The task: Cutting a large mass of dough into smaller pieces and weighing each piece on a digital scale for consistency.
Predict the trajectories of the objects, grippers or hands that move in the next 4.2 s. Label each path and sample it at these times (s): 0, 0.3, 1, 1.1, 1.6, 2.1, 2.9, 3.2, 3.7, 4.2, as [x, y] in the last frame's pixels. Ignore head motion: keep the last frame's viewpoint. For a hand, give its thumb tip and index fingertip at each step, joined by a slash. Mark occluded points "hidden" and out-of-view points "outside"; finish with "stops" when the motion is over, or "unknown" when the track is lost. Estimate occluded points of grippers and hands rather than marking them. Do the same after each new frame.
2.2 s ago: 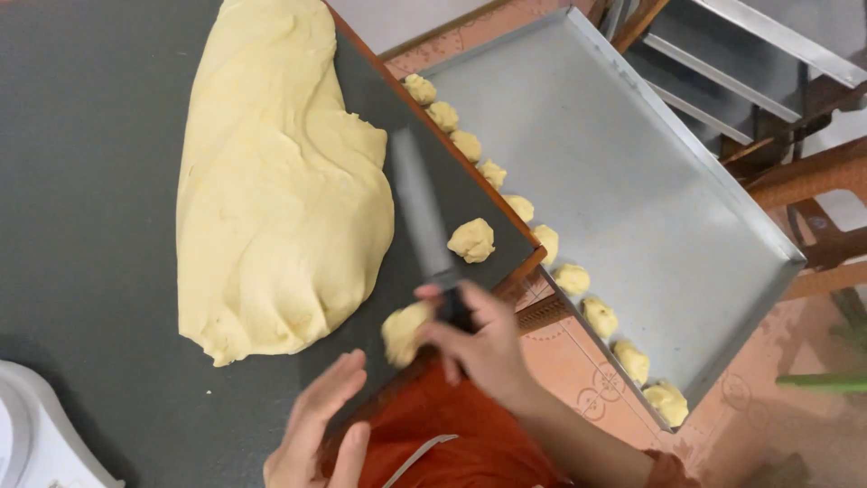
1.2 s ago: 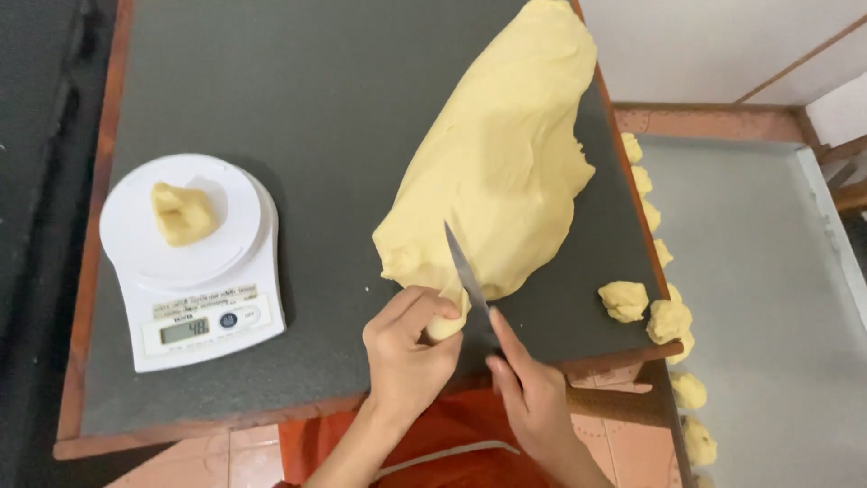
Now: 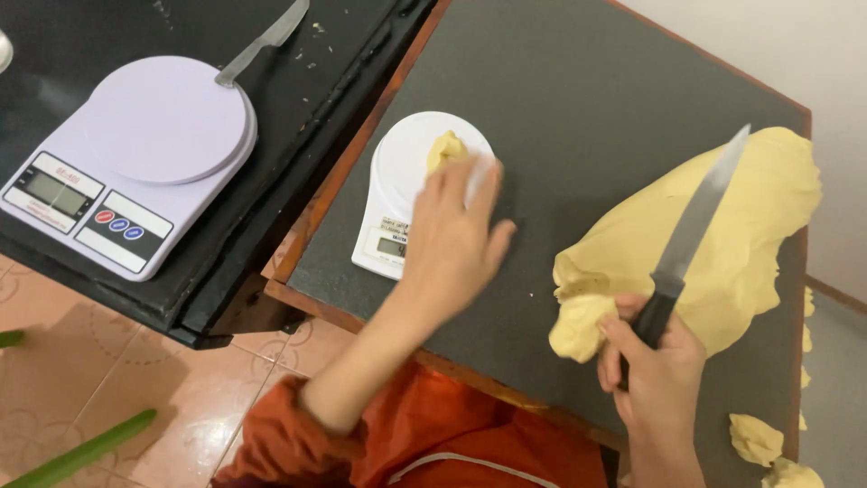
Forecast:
black-handled kitchen knife: [673, 264] [618, 124] [570, 365] [554, 372] [528, 370] [696, 403] outside [800, 393] [623, 333] [644, 313]
small yellow dough piece: [447, 150] [434, 152] [531, 335] [526, 336] [492, 335] [528, 363] [792, 396] stops
small yellow dough piece: [583, 327] [523, 191] [461, 155] stops
small yellow dough piece: hidden hidden hidden hidden hidden hidden hidden hidden [616, 321] [604, 373]
left hand: [512, 230]/[508, 181] [438, 147]/[424, 109] [548, 349]/[537, 304] [543, 349]/[531, 310] [515, 333]/[514, 329] [553, 352]/[542, 295] [634, 322]/[646, 309] [679, 282]/[702, 298] [639, 319]/[646, 315] [609, 410]/[629, 371]
right hand: [604, 315]/[612, 303] [549, 189]/[562, 169] [574, 433]/[588, 379] [563, 450]/[570, 395] [543, 448]/[542, 393] [678, 447]/[686, 393] [847, 423]/outside [760, 432]/[827, 402] [618, 388]/[647, 345] [640, 381]/[591, 365]

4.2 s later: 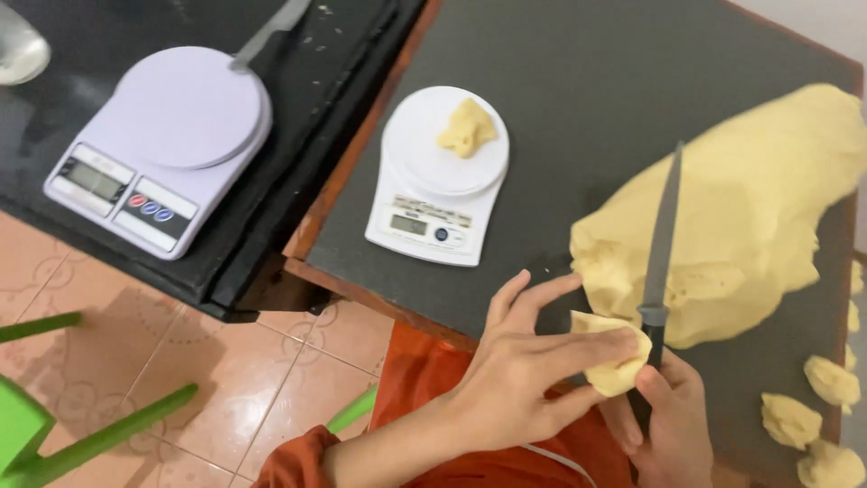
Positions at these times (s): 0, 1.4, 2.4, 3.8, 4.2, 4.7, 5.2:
black-handled kitchen knife: [656, 291] [582, 357] [554, 350] [545, 358] [545, 353] [560, 351] [556, 364]
small yellow dough piece: [466, 127] [549, 295] [415, 144] [455, 149] [455, 149] [455, 149] [516, 165]
small yellow dough piece: [612, 352] [478, 134] [478, 134] [526, 314] [421, 239] [433, 173] [441, 122]
left hand: [612, 388]/[632, 349] [539, 289]/[552, 263] [442, 105]/[458, 100] [506, 306]/[513, 312] [368, 197]/[430, 204] [471, 156]/[432, 136] [491, 184]/[543, 145]
right hand: [649, 360]/[600, 345] [586, 417]/[604, 372] [569, 411]/[569, 357] [565, 426]/[562, 380] [566, 426]/[563, 372] [582, 415]/[573, 367] [565, 416]/[573, 371]

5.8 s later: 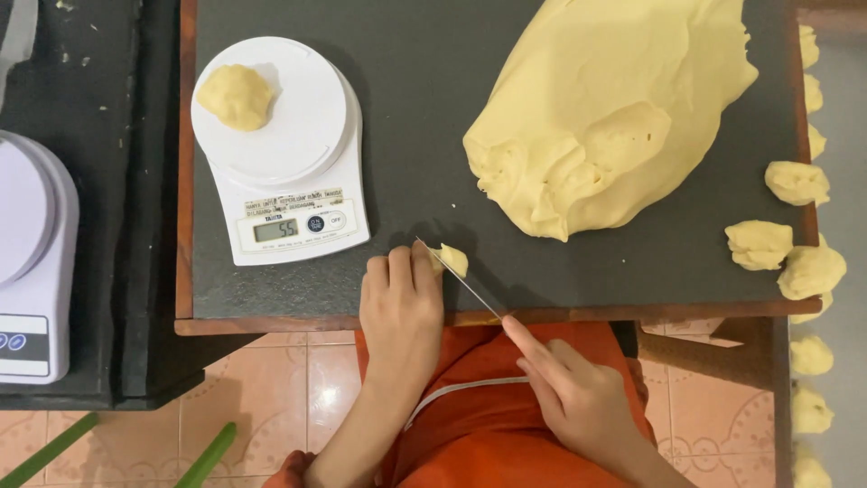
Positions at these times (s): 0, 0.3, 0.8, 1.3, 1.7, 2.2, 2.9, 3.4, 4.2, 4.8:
black-handled kitchen knife: [485, 304] [486, 309] [493, 284] [703, 252] [800, 242] [724, 256] [487, 230] [586, 224] [565, 225] [535, 241]
small yellow dough piece: [433, 262] [435, 265] [317, 292] [450, 312] [731, 272] [706, 265] stops
small yellow dough piece: [234, 96] [234, 96] [234, 96] [234, 96] [234, 96] [234, 96] [234, 96] [234, 96] [234, 96] [322, 77]
small yellow dough piece: hidden hidden hidden hidden hidden hidden [527, 288] [441, 244] [191, 148] [277, 94]
left hand: [422, 255]/[416, 244] [418, 256]/[419, 258] [306, 304]/[324, 288] [406, 290]/[469, 252] [603, 217]/[624, 175] [546, 160]/[590, 149] [519, 305]/[530, 311] [440, 246]/[441, 234] [109, 71]/[221, 121] [318, 61]/[327, 59]
right hand: [529, 361]/[513, 325] [533, 364]/[512, 326] [544, 343]/[519, 295] [680, 311]/[708, 255] [709, 286]/[736, 260] [700, 317]/[707, 284] [527, 318]/[528, 283] [607, 290]/[629, 239] [583, 285]/[601, 222] [559, 297]/[570, 249]

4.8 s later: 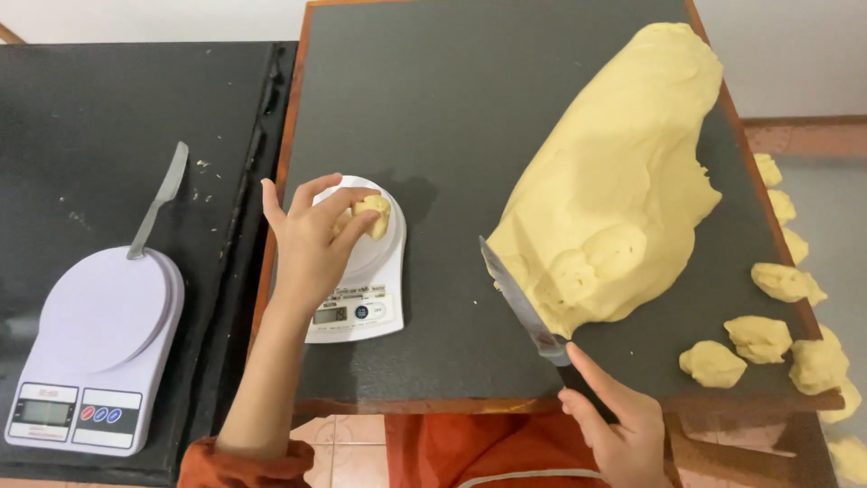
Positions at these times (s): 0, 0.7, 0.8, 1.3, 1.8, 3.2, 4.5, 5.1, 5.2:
black-handled kitchen knife: [545, 339] [520, 373] [518, 371] [645, 363] [651, 388] [539, 390] [579, 324] [593, 324] [608, 316]
small yellow dough piece: [371, 214] [481, 328] [482, 326] [589, 388] [606, 359] stops
small yellow dough piece: [340, 221] [340, 221] [340, 221] [340, 221] [340, 221] [340, 221] [340, 221] [435, 231] [501, 280]
small yellow dough piece: hidden hidden hidden hidden hidden [472, 341] [285, 260] [333, 218] [333, 218]
left hand: [370, 207]/[375, 203] [460, 327]/[473, 345] [464, 326]/[475, 340] [588, 385]/[588, 332] [622, 303]/[630, 291] [486, 365]/[434, 289] [271, 215]/[275, 200] [424, 248]/[423, 209] [483, 296]/[492, 257]
right hand: [571, 393]/[576, 346] [555, 427]/[543, 391] [553, 422]/[539, 387] [651, 429]/[679, 390] [674, 447]/[690, 397] [586, 434]/[562, 385] [601, 377]/[615, 323] [604, 383]/[628, 330] [611, 382]/[642, 324]

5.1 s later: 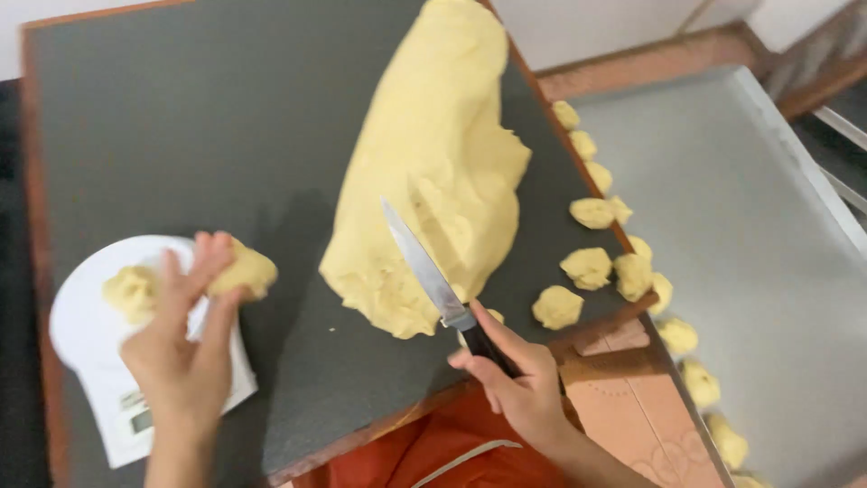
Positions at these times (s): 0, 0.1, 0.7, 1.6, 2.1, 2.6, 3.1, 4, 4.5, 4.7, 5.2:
black-handled kitchen knife: [450, 305] [459, 293] [601, 170] [348, 316] [451, 297] [440, 295] [439, 307] [420, 362] [411, 352] [416, 357] [464, 318]
small yellow dough piece: [244, 271] [339, 298] [551, 235] stops
small yellow dough piece: [134, 291] [134, 291] [134, 291] [134, 291] [134, 291] [134, 291] [139, 258] [373, 339] [338, 351] outside outside
small yellow dough piece: hidden hidden hidden [426, 395] [331, 370] [112, 398] [102, 358] [85, 293] stops
left hand: [245, 290]/[225, 248] [329, 319]/[323, 276] [459, 217]/[472, 187] [414, 415]/[404, 403] [348, 360]/[331, 362] [39, 367]/[111, 349] [127, 260]/[137, 248] [383, 342]/[354, 317] [340, 351]/[341, 343] outside/[180, 485] [264, 415]/[193, 405]
right hand: [473, 359]/[482, 299] [476, 357]/[491, 290] [581, 241]/[596, 200] [450, 388]/[449, 360] [476, 356]/[483, 304] [463, 352]/[468, 301] [459, 362]/[466, 310] [460, 410]/[445, 374] [452, 396]/[432, 355] [453, 399]/[437, 357] [485, 378]/[493, 327]

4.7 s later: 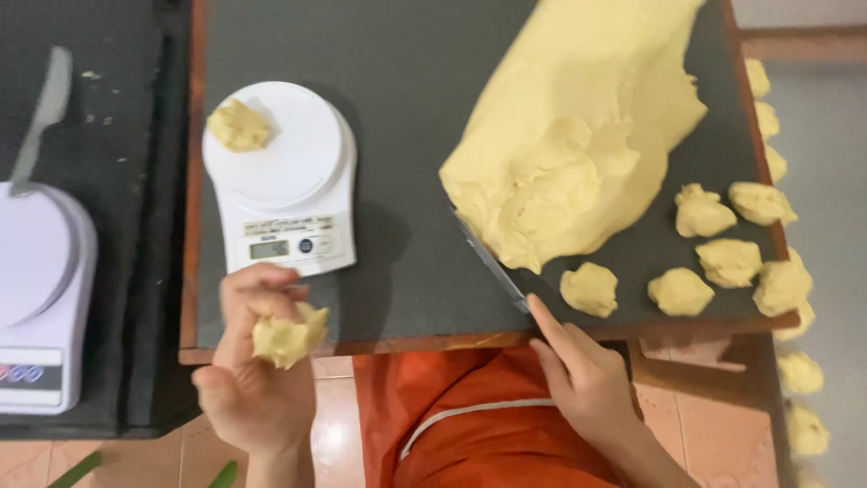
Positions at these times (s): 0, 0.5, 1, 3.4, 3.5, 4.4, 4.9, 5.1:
black-handled kitchen knife: [512, 290] [584, 265] [649, 278] [621, 276] [625, 273] [504, 331] [475, 338] [474, 333]
small yellow dough piece: [289, 335] [221, 331] stops
small yellow dough piece: [238, 126] [238, 126] [238, 126] [260, 103] [303, 118] [448, 296] [427, 317] [319, 315]
left hand: [227, 339]/[299, 322] [369, 291]/[313, 260] [501, 259]/[485, 243] [255, 107]/[260, 88] [294, 115]/[299, 109] [452, 299]/[447, 287] [426, 308]/[424, 321] [342, 323]/[328, 313]
right hand: [536, 342]/[536, 296] [586, 332]/[618, 284] [635, 341]/[680, 298] [648, 354]/[641, 302] [627, 351]/[656, 290] [538, 384]/[534, 346] [522, 385]/[502, 356] [524, 381]/[505, 347]

